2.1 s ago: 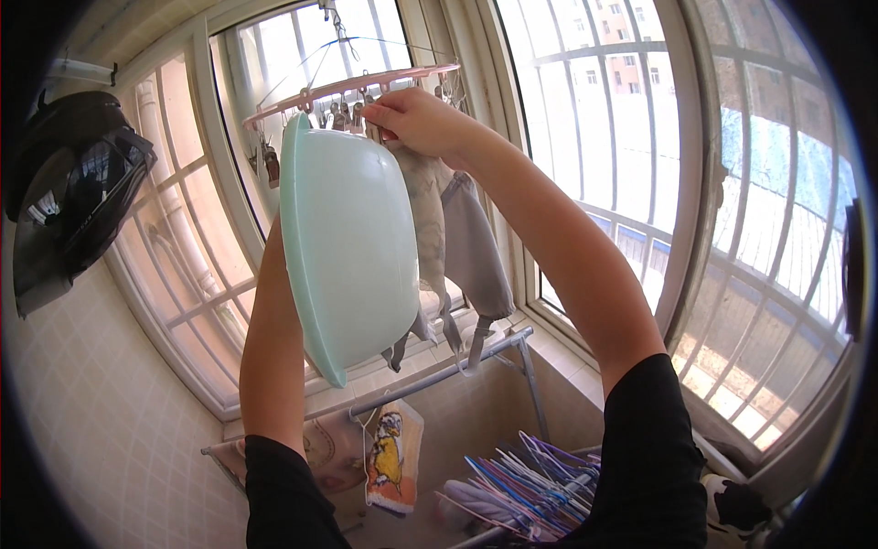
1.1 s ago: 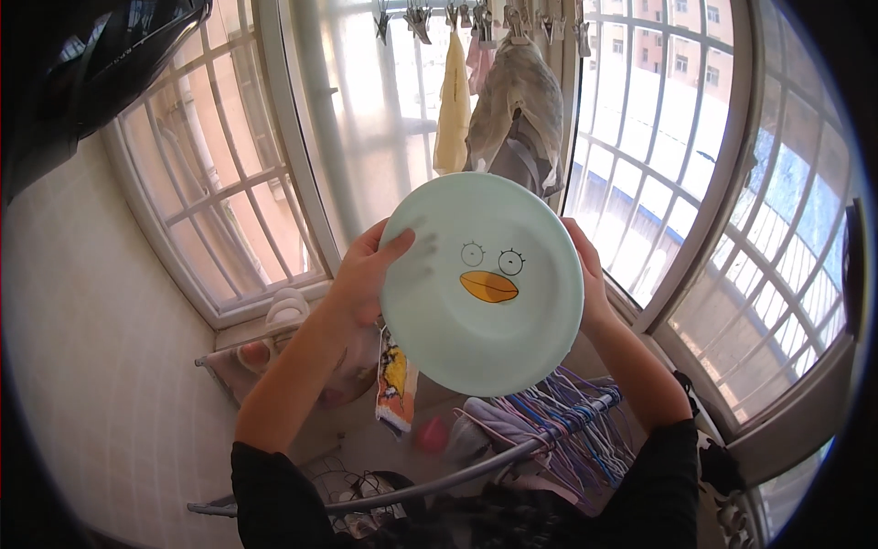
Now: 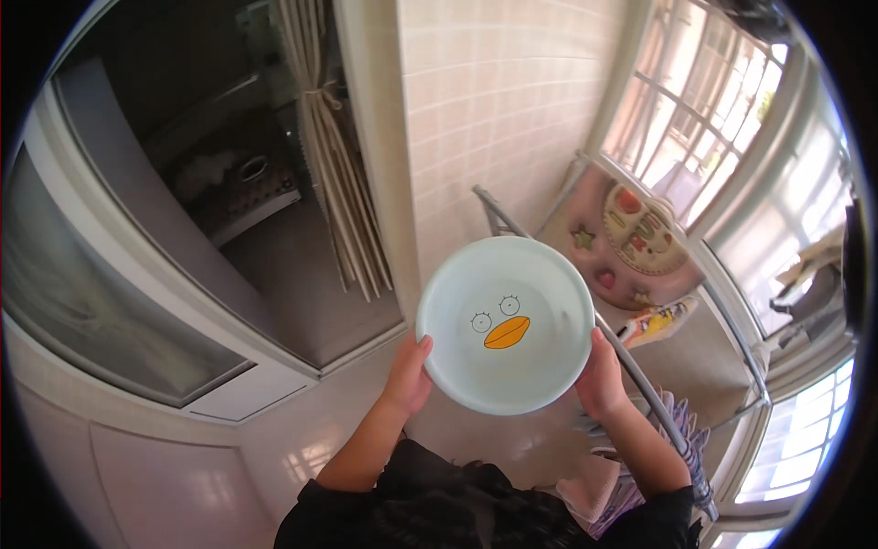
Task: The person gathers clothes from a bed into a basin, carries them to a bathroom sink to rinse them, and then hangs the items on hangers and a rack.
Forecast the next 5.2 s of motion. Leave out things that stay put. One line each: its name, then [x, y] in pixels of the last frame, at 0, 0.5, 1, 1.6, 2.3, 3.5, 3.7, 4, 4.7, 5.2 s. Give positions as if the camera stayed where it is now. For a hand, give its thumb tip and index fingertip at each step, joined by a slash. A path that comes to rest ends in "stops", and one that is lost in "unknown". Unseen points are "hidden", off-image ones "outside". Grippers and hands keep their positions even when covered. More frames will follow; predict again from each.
mint green basin with duck face: [505, 325] [324, 308] [288, 251] [249, 198] [228, 181] [230, 188] [231, 188] [232, 185] [261, 187] [253, 161]
gray-brown ribbed underwear: hidden hidden hidden hidden [253, 169] [253, 169] [255, 172] [257, 168] [253, 148] [247, 153]
left hand: [427, 335]/[438, 317] [275, 327]/[279, 315] [256, 270]/[256, 265] [231, 210]/[230, 212] [221, 189]/[220, 192] [220, 191]/[218, 197] [221, 190]/[220, 196] [222, 187]/[220, 194] [250, 188]/[249, 194] [245, 161]/[247, 157]
right hand: [600, 327]/[567, 317] [374, 282]/[360, 285] [320, 214]/[315, 225] [275, 169]/[271, 176] [291, 151]/[290, 156] [253, 178]/[262, 171] [256, 181]/[265, 175] [262, 173]/[269, 171] [258, 153]/[262, 153] [253, 162]/[256, 158]

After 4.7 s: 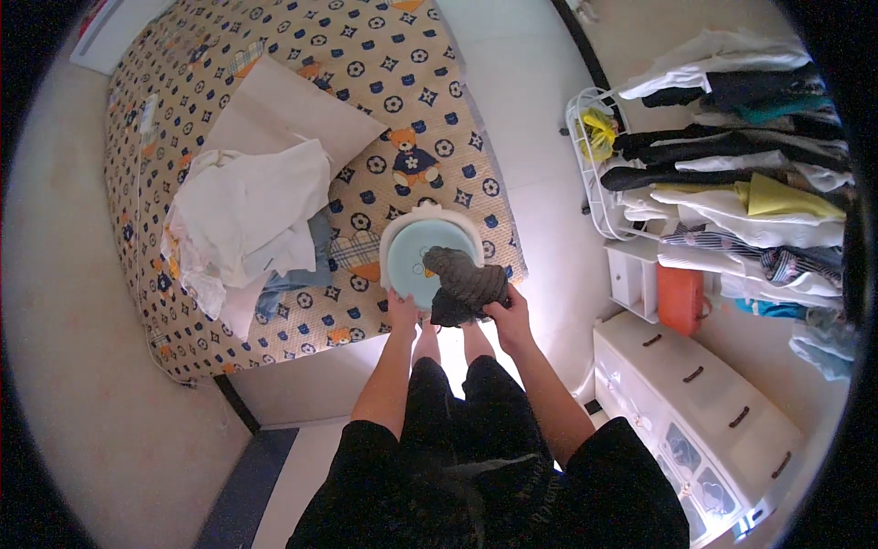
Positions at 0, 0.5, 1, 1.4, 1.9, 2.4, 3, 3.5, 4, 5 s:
gray-brown ribbed underwear: [466, 277] [442, 290] [413, 297] [508, 330] [653, 365] [673, 430] [638, 528] outside outside outside
black garment: [454, 309] [448, 307] [435, 239] [435, 239] [435, 239] [435, 239] hidden hidden hidden hidden
left hand: [410, 291]/[396, 283] [433, 311]/[425, 268] [404, 302]/[407, 286] [435, 317]/[507, 279] [620, 336]/[626, 303] [658, 409]/[671, 382] [658, 496]/[660, 493] [642, 539]/[650, 530] [641, 547]/[638, 548] outside
right hand: [488, 307]/[488, 281] [458, 309]/[460, 282] [447, 310]/[448, 272] [534, 298]/[529, 275] [670, 353]/[691, 326] [663, 427]/[674, 406] [622, 523]/[634, 524] [609, 541]/[617, 543] [609, 548]/[613, 545] outside

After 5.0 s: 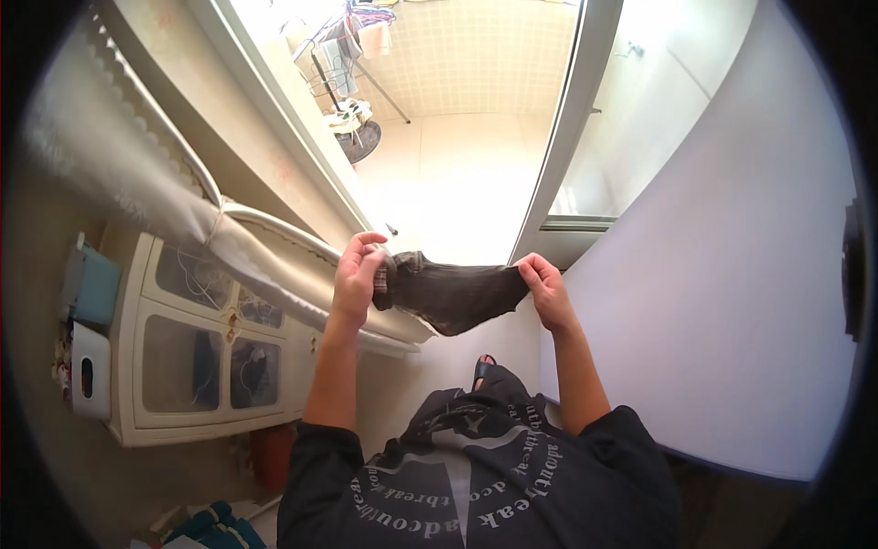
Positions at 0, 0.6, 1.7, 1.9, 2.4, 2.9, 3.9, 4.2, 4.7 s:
gray-brown ribbed underwear: [450, 292] [451, 206] [413, 107] [411, 99] [405, 76] [432, 42] [413, 28] [423, 33] [442, 27]
left hand: [381, 253]/[384, 239] [391, 188]/[397, 171] [363, 86]/[368, 78] [356, 77]/[363, 68] [367, 62]/[362, 51] [430, 56]/[423, 27] [394, 12]/[406, 12] [405, 33]/[407, 45] [437, 33]/[440, 35]
right hand: [515, 270]/[517, 279] [498, 201]/[493, 187] [481, 80]/[481, 84] [475, 72]/[474, 75] [471, 54]/[468, 57] [462, 38]/[460, 39] [428, 23]/[424, 25] [433, 11]/[427, 14] [449, 10]/[445, 16]

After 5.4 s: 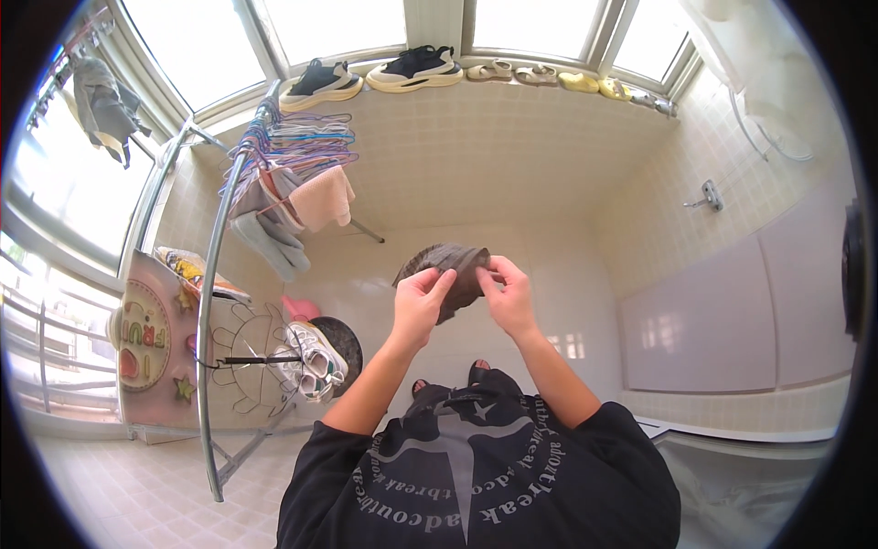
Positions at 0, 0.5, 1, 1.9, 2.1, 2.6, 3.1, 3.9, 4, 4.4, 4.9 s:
gray-brown ribbed underwear: [447, 274] [454, 284] [455, 285] [444, 287] [423, 294] [410, 303] [430, 282] [441, 277] [430, 282] stops
left hand: [445, 268]/[454, 279] [412, 272]/[432, 279] [413, 279]/[419, 289] [396, 267]/[420, 258] [409, 283]/[416, 250] [390, 297]/[384, 245] [357, 272]/[356, 263] [389, 257]/[421, 248] [388, 258]/[420, 248] [420, 278]/[431, 261] [380, 284]/[373, 257]
right hand: [473, 273]/[476, 262] [490, 251]/[479, 248] [490, 247]/[480, 246] [492, 262]/[495, 254] [451, 288]/[452, 278] [425, 331]/[412, 311] [460, 254]/[451, 260] [485, 258]/[486, 251] [477, 268]/[481, 250] [446, 296]/[445, 258] [510, 255]/[500, 245]

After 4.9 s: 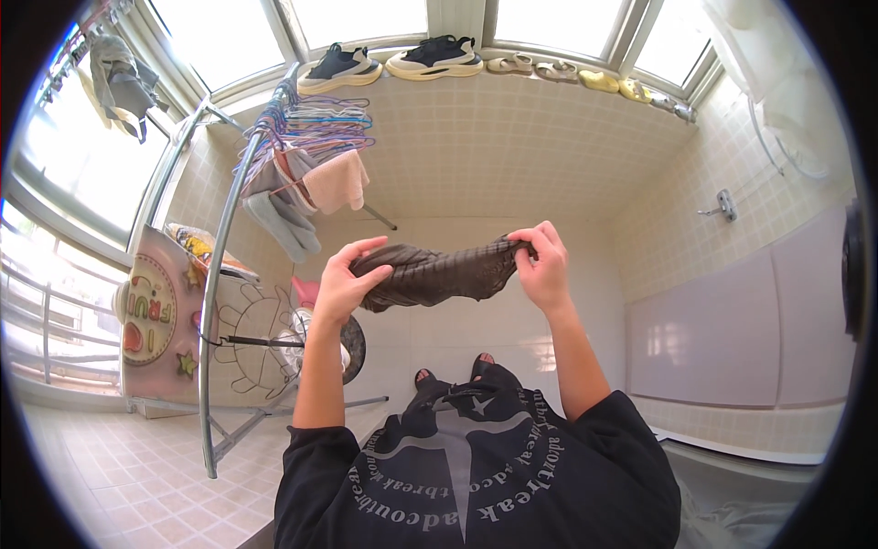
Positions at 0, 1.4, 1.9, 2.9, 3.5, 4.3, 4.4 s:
gray-brown ribbed underwear: [439, 273] [503, 262] [480, 273] [463, 253] [455, 228] [450, 234] [453, 223]
left hand: [388, 269]/[383, 242] [486, 263]/[485, 273] [442, 232]/[451, 238] [389, 202]/[402, 213] [385, 205]/[388, 204] [375, 221]/[388, 226] [376, 218]/[392, 221]
right hand: [521, 248]/[511, 238] [541, 240]/[540, 234] [560, 228]/[547, 231] [540, 224]/[538, 205] [540, 209]/[542, 203] [526, 220]/[526, 217] [527, 215]/[528, 212]

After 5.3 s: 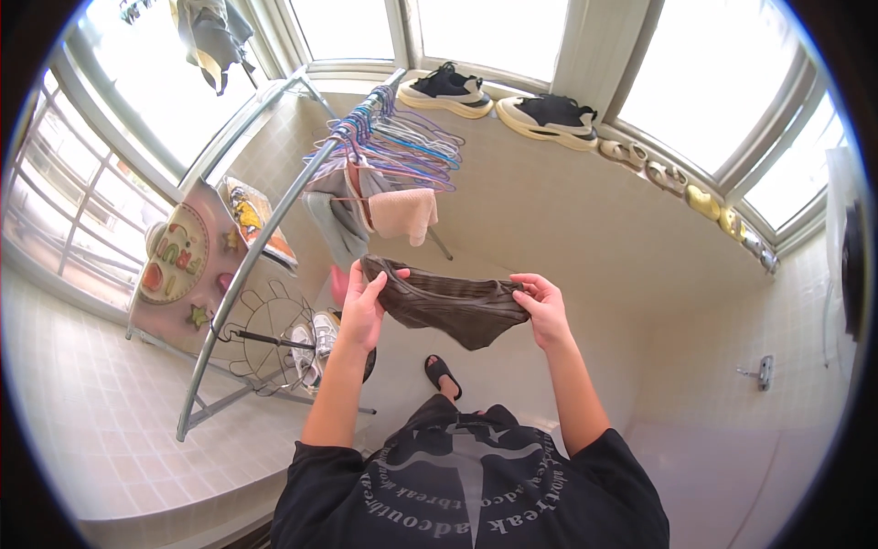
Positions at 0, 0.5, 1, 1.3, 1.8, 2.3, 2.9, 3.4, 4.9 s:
gray-brown ribbed underwear: [450, 305] [368, 248] [353, 247] [350, 238] [337, 245] [343, 239] [336, 242] [341, 239] [339, 194]
pink wire hanger: hidden hidden hidden hidden hidden hidden [380, 161] [392, 156] [390, 189]
left hand: [382, 273]/[381, 258] [359, 241]/[357, 223] [330, 240]/[325, 225] [323, 236]/[316, 220] [317, 243]/[309, 228] [320, 240]/[313, 225] [316, 237]/[311, 225] [317, 235]/[312, 222] [306, 178]/[307, 165]
right hand: [517, 292]/[513, 276] [460, 237]/[458, 222] [404, 192]/[399, 174] [393, 187]/[384, 176] [386, 176]/[390, 171] [391, 172]/[398, 170] [393, 167]/[400, 164] [422, 170]/[428, 168] [433, 189]/[430, 186]

